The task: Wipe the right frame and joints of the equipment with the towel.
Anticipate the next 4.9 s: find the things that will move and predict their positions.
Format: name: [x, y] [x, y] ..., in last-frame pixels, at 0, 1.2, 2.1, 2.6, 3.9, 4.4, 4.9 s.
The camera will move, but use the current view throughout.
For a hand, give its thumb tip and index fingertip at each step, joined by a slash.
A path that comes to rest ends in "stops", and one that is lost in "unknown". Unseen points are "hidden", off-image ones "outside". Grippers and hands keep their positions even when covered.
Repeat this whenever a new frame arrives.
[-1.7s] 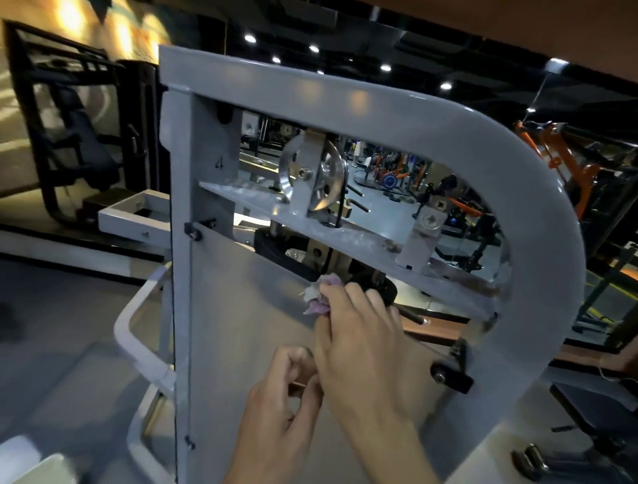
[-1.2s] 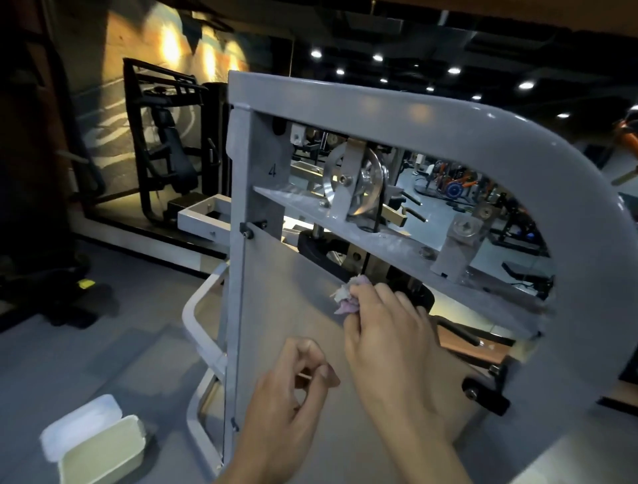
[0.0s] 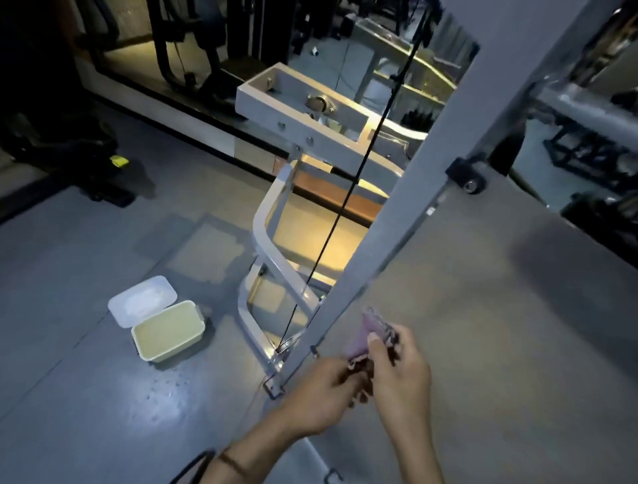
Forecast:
small purple towel: [370, 337] [309, 328] [327, 312] [320, 321] [333, 301] [341, 290] [346, 280]
left hand: [362, 371]/[374, 374] [313, 329]/[309, 326] [330, 311]/[327, 303] [323, 320]/[320, 314] [338, 300]/[333, 298] [344, 293]/[340, 289] [351, 287]/[344, 281]
right hand: [372, 335]/[372, 333] [348, 344]/[348, 331] [359, 338]/[358, 318] [358, 331]/[357, 310] [368, 334]/[369, 311] [369, 334]/[370, 308] [379, 314]/[383, 289]

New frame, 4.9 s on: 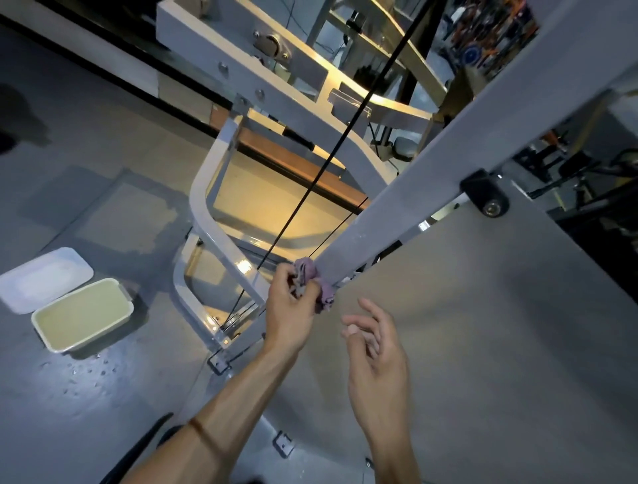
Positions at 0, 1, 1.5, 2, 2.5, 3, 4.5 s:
small purple towel: [311, 280] [300, 273] [309, 263] [341, 240] [340, 247] [343, 270] [395, 194]
left hand: [317, 288]/[309, 281] [307, 259]/[301, 270] [321, 244]/[318, 255] [348, 227]/[345, 231] [340, 231]/[338, 248] [345, 263]/[343, 266] [392, 179]/[381, 194]
right hand: [353, 327]/[359, 300] [381, 292]/[401, 237] [387, 294]/[395, 241] [413, 304]/[414, 265] [423, 311]/[421, 283] [433, 324]/[428, 290] [429, 257]/[438, 233]

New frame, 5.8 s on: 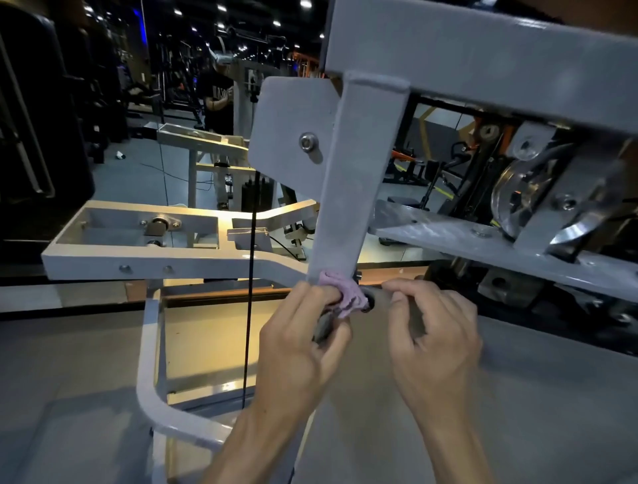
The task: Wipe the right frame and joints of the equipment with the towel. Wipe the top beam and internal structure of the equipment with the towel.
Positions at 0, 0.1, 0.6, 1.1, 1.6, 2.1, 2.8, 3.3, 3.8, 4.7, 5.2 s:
small purple towel: [341, 295] [353, 308] [335, 327] [376, 297] [343, 294] [308, 333] [319, 269] [336, 264] [346, 286] [325, 253] [353, 233]
left hand: [342, 317]/[346, 302] [350, 331]/[355, 310] [327, 355]/[340, 328] [367, 318]/[381, 294] [330, 312]/[339, 281] [302, 318]/[296, 323] [317, 254]/[311, 254] [341, 259]/[327, 261] [344, 274]/[329, 287] [323, 226]/[308, 245] [353, 210]/[342, 222]
right hand: [404, 297]/[387, 290] [404, 296]/[388, 289] [406, 296]/[388, 289] [408, 296]/[397, 276] [407, 299]/[396, 279] [404, 299]/[390, 285] [404, 296]/[389, 284] [407, 300]/[389, 286] [358, 316]/[374, 270] [378, 276]/[369, 281] [387, 280]/[379, 290]

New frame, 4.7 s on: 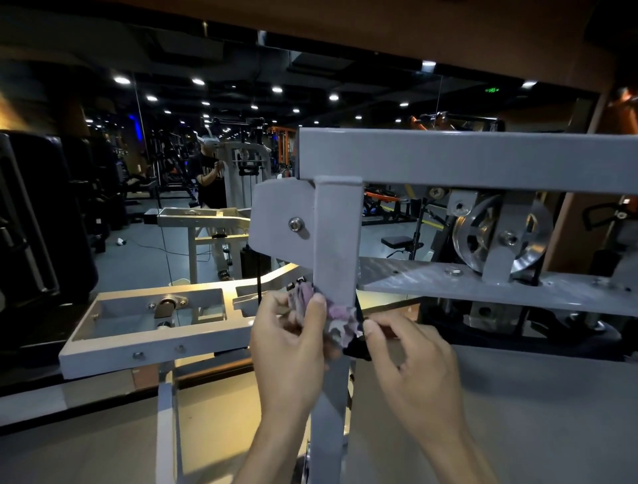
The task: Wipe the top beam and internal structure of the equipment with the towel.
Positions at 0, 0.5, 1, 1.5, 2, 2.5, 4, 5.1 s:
small purple towel: [324, 313] [343, 293] [348, 264] [333, 228] [349, 160] [301, 224] [305, 249] [306, 321]
left hand: [318, 291]/[309, 308] [340, 274]/[333, 287] [349, 248]/[336, 262] [338, 216]/[327, 225] [366, 172]/[362, 160] [304, 240]/[303, 230] [308, 271]/[298, 238] [300, 337]/[299, 315]
right hand: [372, 325]/[366, 331] [381, 327]/[377, 337] [380, 327]/[380, 338] [375, 335]/[366, 329] [432, 216]/[414, 205] [368, 110]/[344, 93] [285, 117]/[280, 110] [306, 228]/[266, 212]

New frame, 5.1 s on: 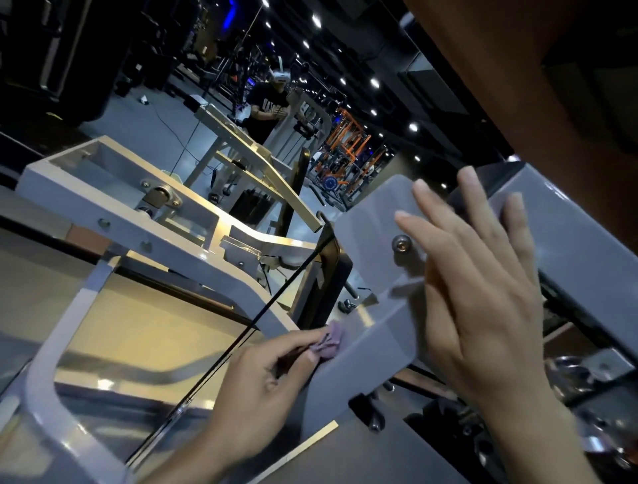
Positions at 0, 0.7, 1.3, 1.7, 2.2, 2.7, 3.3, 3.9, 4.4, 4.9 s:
small purple towel: [328, 340] [362, 301] [366, 319] [325, 348] [335, 353] [335, 356] [302, 381] [360, 306] [323, 339] [289, 381]
left hand: [310, 351]/[326, 329] [349, 305]/[368, 295] [349, 333]/[363, 298] [310, 363]/[325, 328] [316, 370]/[328, 332] [317, 376]/[328, 340] [290, 409]/[301, 369] [342, 309]/[356, 295] [304, 349]/[319, 330] [270, 400]/[286, 367]
right hand: [430, 266]/[401, 216] [449, 311]/[419, 261] [435, 328]/[404, 277] [417, 352]/[384, 300] [391, 388]/[353, 334] [386, 440]/[341, 382] [351, 456]/[315, 402] [331, 407]/[318, 404] [334, 430]/[309, 402] [329, 422]/[322, 389]

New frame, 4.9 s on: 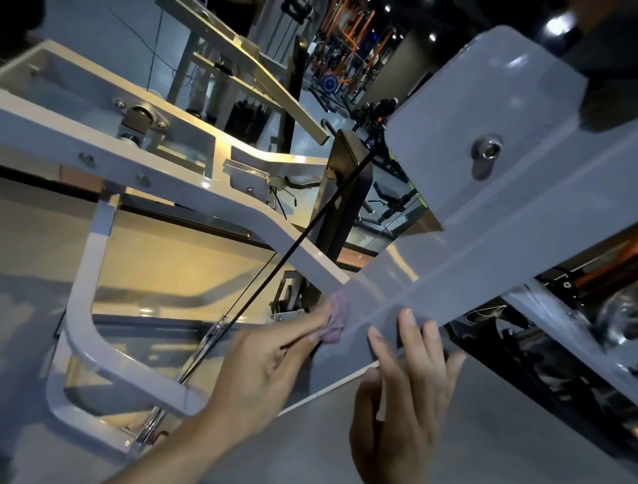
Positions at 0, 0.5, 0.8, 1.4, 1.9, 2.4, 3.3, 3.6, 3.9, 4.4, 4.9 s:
small purple towel: [333, 317] [317, 335] [332, 308] [321, 311] [309, 312] [294, 331] [307, 350] [289, 361] [278, 368] [271, 376] [278, 370]
left hand: [314, 338]/[327, 304] [298, 356]/[308, 323] [317, 327]/[327, 296] [307, 323]/[318, 302] [308, 311]/[318, 299] [296, 318]/[306, 316] [308, 327]/[314, 327] [296, 336]/[299, 338] [288, 340]/[287, 347] [283, 356]/[279, 355] [271, 358]/[281, 341]
right hand: [387, 361]/[372, 326] [378, 363]/[368, 330] [377, 361]/[366, 331] [369, 349]/[361, 328] [370, 361]/[356, 326] [363, 371]/[352, 337] [350, 370]/[349, 339] [346, 372]/[345, 343] [339, 381]/[338, 346] [326, 392]/[345, 349] [298, 411]/[320, 364]

